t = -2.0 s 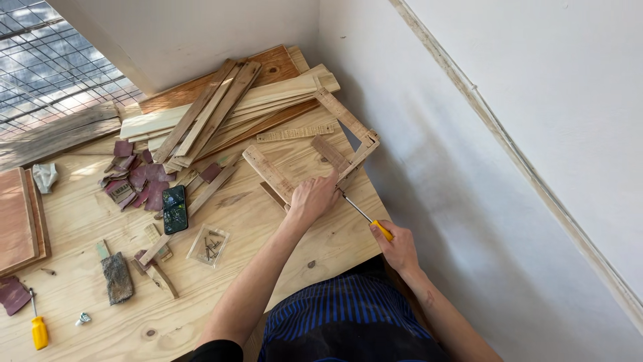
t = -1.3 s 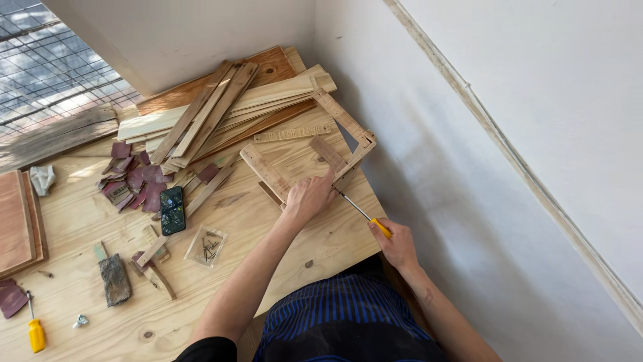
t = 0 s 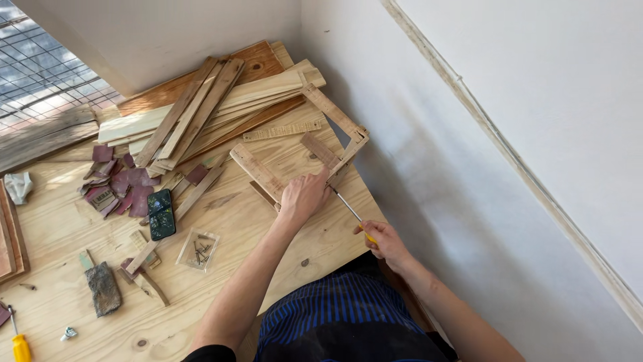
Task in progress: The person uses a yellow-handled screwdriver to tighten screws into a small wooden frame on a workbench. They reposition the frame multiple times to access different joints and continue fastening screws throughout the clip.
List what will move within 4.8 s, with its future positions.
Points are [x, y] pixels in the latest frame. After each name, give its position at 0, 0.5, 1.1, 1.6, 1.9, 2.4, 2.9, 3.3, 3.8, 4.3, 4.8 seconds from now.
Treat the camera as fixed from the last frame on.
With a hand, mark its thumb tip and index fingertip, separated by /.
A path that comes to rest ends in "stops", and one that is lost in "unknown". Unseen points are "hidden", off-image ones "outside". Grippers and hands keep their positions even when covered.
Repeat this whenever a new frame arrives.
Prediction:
right hand: [364, 222]/[354, 232] [362, 223]/[358, 234] [357, 223]/[368, 234] [361, 220]/[370, 222] [361, 223]/[356, 237] [366, 218]/[360, 234] [362, 220]/[361, 234] [359, 215]/[360, 236] [362, 215]/[366, 237] stops

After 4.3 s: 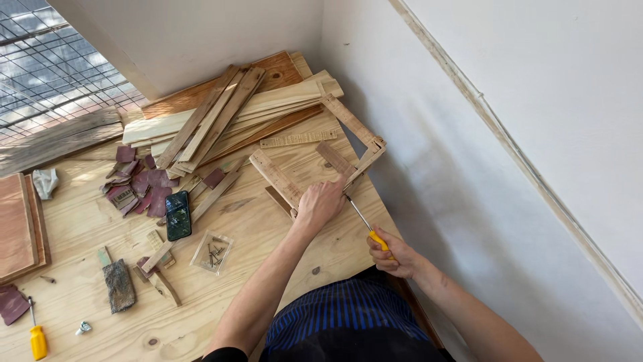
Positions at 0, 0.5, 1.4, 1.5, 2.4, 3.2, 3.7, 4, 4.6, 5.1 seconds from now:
yellow-handled screwdriver: [370, 227] [370, 227] [371, 221] [370, 224] [373, 219] [374, 218] [373, 221] [375, 214] [372, 216] [369, 217]
right hand: [375, 224]/[380, 246] [377, 222]/[379, 247] [374, 231]/[387, 240] [375, 228]/[382, 250] [375, 226]/[387, 233] [380, 216]/[386, 239] [377, 218]/[385, 238] [377, 223]/[385, 224] [369, 233]/[377, 235] [374, 220]/[374, 238]

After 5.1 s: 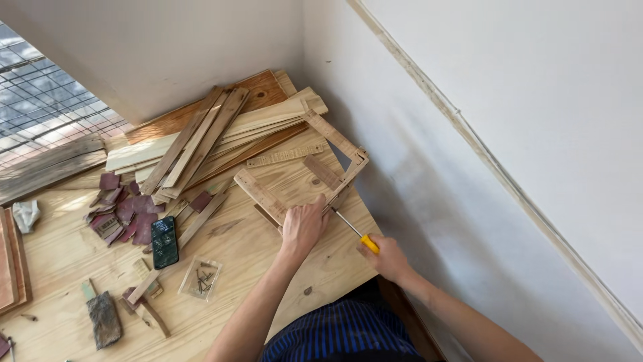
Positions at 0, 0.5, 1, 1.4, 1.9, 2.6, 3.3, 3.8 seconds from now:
right hand: [363, 235]/[364, 254] [360, 233]/[366, 256] [360, 232]/[363, 255] [362, 237]/[369, 242] [360, 242]/[364, 249] [360, 239]/[369, 236] [359, 238]/[371, 245] [360, 240]/[370, 245]

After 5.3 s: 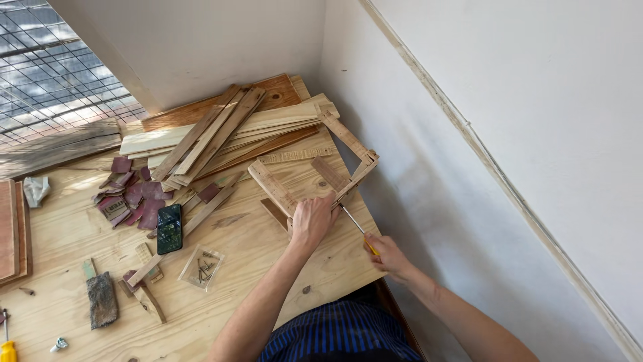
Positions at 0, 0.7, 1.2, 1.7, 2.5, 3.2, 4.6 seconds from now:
yellow-handled screwdriver: [362, 231] [365, 234] [361, 237] [361, 234] [360, 235] [367, 233] [321, 234]
small wooden frame: [316, 176] [321, 175] [320, 178] [319, 176] [319, 177] [319, 177] [288, 200]
left hand: [338, 208]/[328, 208] [341, 210]/[331, 212] [339, 211]/[329, 211] [338, 210]/[329, 211] [337, 210]/[329, 211] [340, 209]/[330, 212] [331, 203]/[330, 183]
right hand: [364, 233]/[372, 253] [368, 229]/[375, 250] [365, 231]/[368, 253] [361, 232]/[369, 252] [362, 232]/[367, 256] [373, 233]/[372, 256] [332, 227]/[322, 217]

